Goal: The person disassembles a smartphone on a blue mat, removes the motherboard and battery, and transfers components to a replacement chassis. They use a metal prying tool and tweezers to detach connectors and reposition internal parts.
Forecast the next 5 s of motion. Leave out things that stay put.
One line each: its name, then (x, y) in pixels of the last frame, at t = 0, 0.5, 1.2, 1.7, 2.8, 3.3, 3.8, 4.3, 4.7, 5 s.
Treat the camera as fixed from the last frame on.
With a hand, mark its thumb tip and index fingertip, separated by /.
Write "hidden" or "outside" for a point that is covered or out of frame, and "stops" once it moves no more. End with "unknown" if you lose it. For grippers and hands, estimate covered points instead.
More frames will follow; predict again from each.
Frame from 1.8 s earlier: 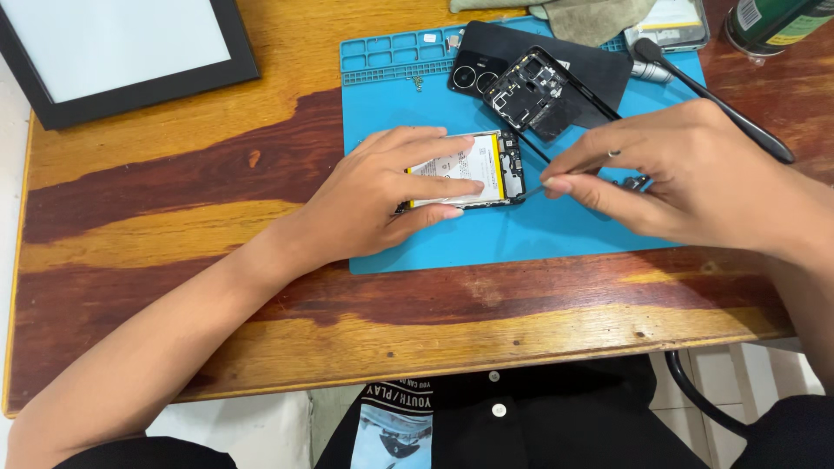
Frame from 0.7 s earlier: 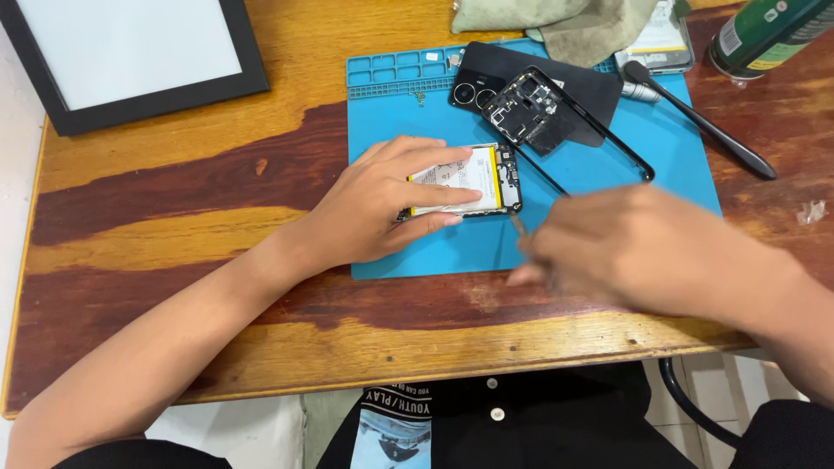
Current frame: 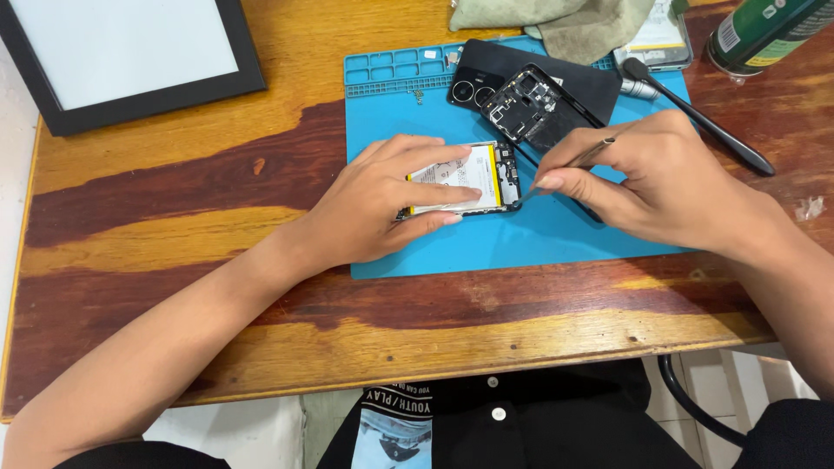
metal prying tool: (569, 167) (569, 167) (577, 189) (555, 277) (578, 210) (575, 194) (517, 289) (593, 133) (576, 97) (598, 102)
right hand: (546, 185)/(546, 179) (544, 187)/(546, 182) (548, 210)/(548, 196) (532, 267)/(519, 239) (549, 221)/(542, 205) (543, 212)/(529, 198) (539, 275)/(511, 243) (539, 134)/(540, 121) (554, 100)/(528, 103) (563, 102)/(542, 127)

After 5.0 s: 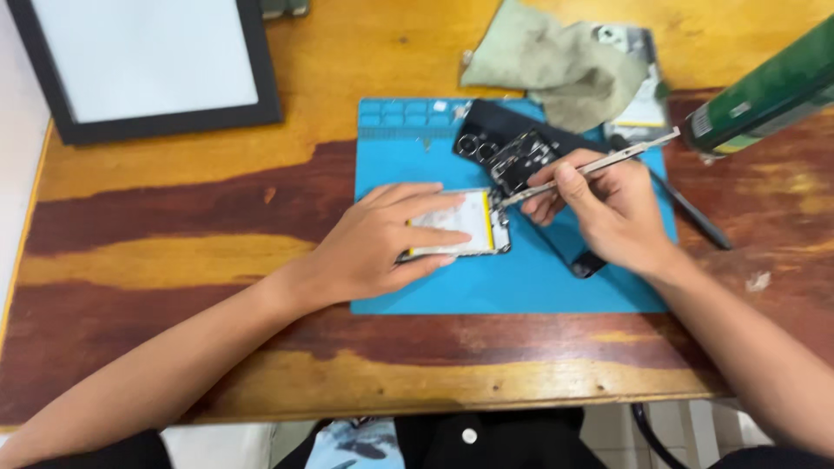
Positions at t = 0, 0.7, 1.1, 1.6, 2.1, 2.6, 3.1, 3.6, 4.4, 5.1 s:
opened smartphone with white battery: (440, 224) (441, 220) (443, 223) (452, 221) (463, 226) (468, 226) (459, 222) (456, 227) (452, 224) (454, 232)
metal prying tool: (589, 168) (595, 170) (595, 185) (574, 207) (590, 165) (591, 196) (561, 228) (550, 224) (510, 230) (562, 208)
left hand: (446, 265)/(469, 243) (445, 261)/(465, 238) (445, 264)/(467, 240) (448, 262)/(473, 237) (454, 270)/(478, 241) (462, 265)/(471, 184) (467, 261)/(460, 206) (464, 262)/(455, 226) (461, 265)/(452, 223) (472, 273)/(442, 177)
right hand: (558, 165)/(537, 183) (555, 176)/(550, 200) (547, 193)/(541, 208) (535, 217)/(547, 232) (557, 181)/(537, 202) (546, 209)/(537, 200) (524, 236)/(524, 202) (515, 230)/(519, 201) (482, 233)/(515, 219) (510, 219)/(513, 207)

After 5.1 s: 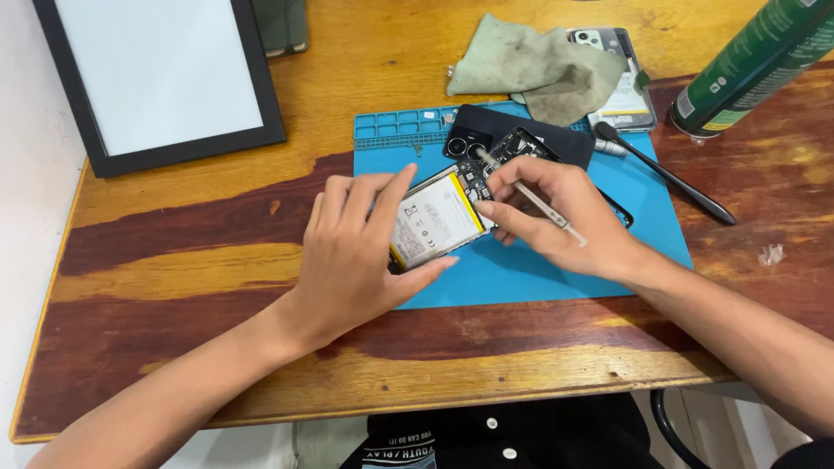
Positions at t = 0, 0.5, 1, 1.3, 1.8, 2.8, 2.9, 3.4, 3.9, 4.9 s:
opened smartphone with white battery: (430, 224) (422, 256) (424, 288) (437, 297) (439, 303) (440, 304) (439, 305) (441, 314) (438, 300) (416, 220)
metal prying tool: (532, 197) (551, 215) (549, 216) (577, 164) (578, 171) (572, 189) (567, 195) (546, 151) (572, 122) (536, 239)
small speaker module: hidden (477, 236) (476, 239) (462, 230) (460, 231) (463, 230) (462, 231) (480, 246) (504, 281) (501, 274)
left hand: (449, 261)/(410, 170) (436, 258)/(419, 221) (447, 273)/(440, 243) (450, 268)/(447, 236) (448, 261)/(458, 257) (451, 263)/(462, 251) (449, 261)/(463, 244) (460, 275)/(472, 259) (451, 256)/(458, 245) (385, 211)/(375, 151)
right hand: (483, 210)/(488, 200) (507, 233)/(481, 213) (500, 231)/(478, 213) (556, 172)/(544, 98) (555, 178)/(588, 136) (527, 206)/(525, 191) (523, 210)/(521, 199) (523, 171)/(516, 152) (546, 152)/(526, 143) (514, 288)/(515, 276)

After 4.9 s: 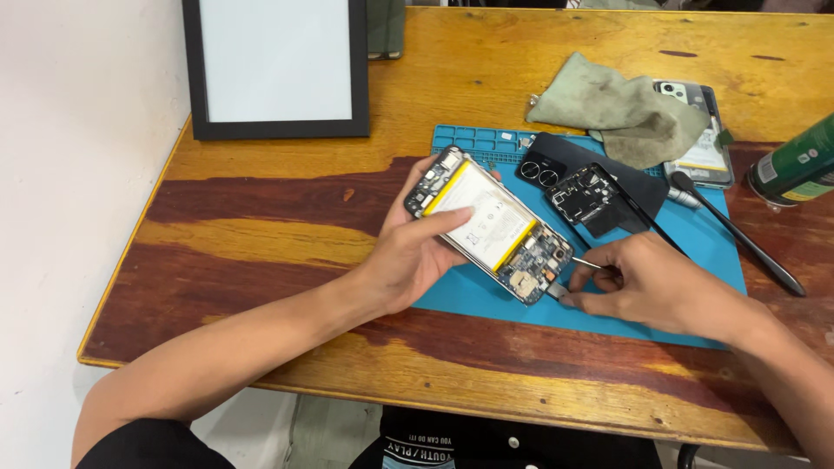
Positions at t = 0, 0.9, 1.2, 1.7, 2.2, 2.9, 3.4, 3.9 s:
opened smartphone with white battery: (489, 225) (463, 211) (492, 239) (501, 254) (501, 258) stops
metal prying tool: (594, 266) (587, 256) (612, 254) (638, 254) (533, 157) (512, 135) (515, 140) (516, 142)
small speaker module: (558, 292) (576, 284) (599, 285) (579, 230) (492, 162) (489, 162) (489, 163) hidden
left hand: (465, 212)/(460, 157) (415, 179)/(417, 152) (470, 221)/(449, 180) (476, 299)/(460, 217) (480, 303)/(462, 222) (480, 304)/(461, 220) (479, 305)/(460, 220) (457, 308)/(452, 211)
right hand: (565, 309)/(567, 298) (578, 308)/(583, 277) (594, 295)/(599, 275) (594, 246)/(591, 230) (505, 171)/(500, 150) (505, 165)/(502, 150) (509, 161)/(504, 152) (502, 161)/(497, 152)

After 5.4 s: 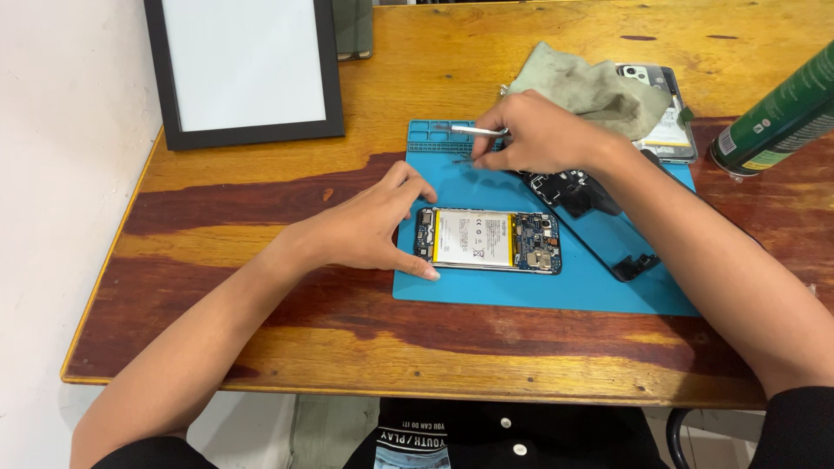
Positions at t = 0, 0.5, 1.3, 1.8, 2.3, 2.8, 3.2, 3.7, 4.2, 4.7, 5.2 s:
metal prying tool: (493, 132) (462, 176) (491, 180) (493, 164) (522, 182) (567, 213) (568, 216) (555, 228) (565, 230) (613, 200) (635, 177)
black phone midframe: (597, 221) (597, 221) (597, 221) (597, 221) (597, 221) (597, 221) (597, 221) (597, 221) (597, 221) (595, 197) (617, 179)
small speaker module: (472, 159) (442, 210) (478, 204) (498, 201) stops
left hand: (435, 284)/(429, 199) (434, 286)/(427, 195) (433, 279)/(431, 201) (431, 274)/(420, 205) (430, 295)/(416, 217) (437, 307)/(429, 228) (435, 290)/(441, 215) (440, 290)/(463, 200) (437, 276)/(464, 205) (449, 281)/(465, 202) (450, 274)/(466, 202)
right hand: (481, 167)/(480, 158) (456, 218)/(444, 209) (496, 208)/(484, 205) (503, 196)/(498, 184) (539, 215)/(555, 195) (596, 242)/(589, 226) (567, 255)/(575, 221) (566, 294)/(546, 200) (563, 281)/(553, 203) (609, 256)/(640, 200) (631, 230)/(660, 164)

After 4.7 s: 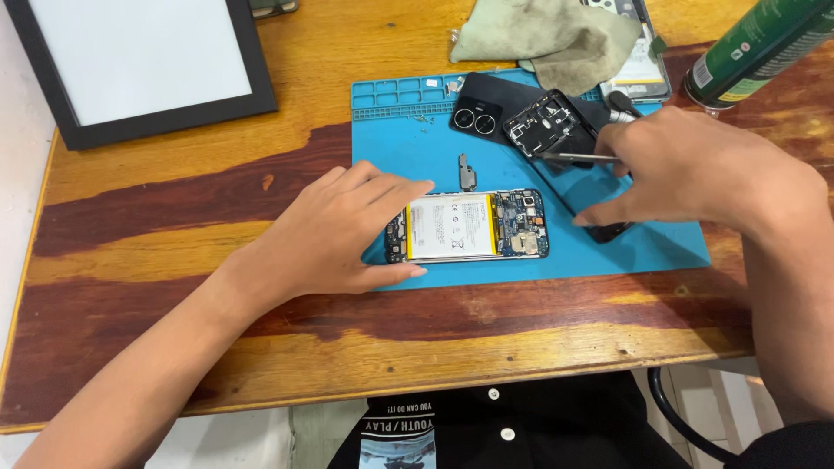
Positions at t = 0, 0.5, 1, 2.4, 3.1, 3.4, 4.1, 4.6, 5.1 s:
metal prying tool: (593, 158) (617, 129) (632, 114) (559, 217) (578, 165) (614, 98) (544, 115) stops
black phone midframe: (573, 163) (597, 140) (610, 112) (632, 79) (632, 79) (632, 79) (617, 86) (530, 99) (530, 99)
black cleaning brush: (622, 104) (622, 104) (622, 104) (622, 104) (622, 104) (622, 104) (622, 104) (622, 104) (633, 79)
right hand: (591, 226)/(622, 158) (613, 193)/(644, 115) (630, 163)/(661, 85) (581, 223)/(542, 211) (589, 174)/(585, 157) (616, 110)/(626, 93) (617, 146)/(637, 58) (580, 118)/(607, 34) (639, 99)/(642, 85)

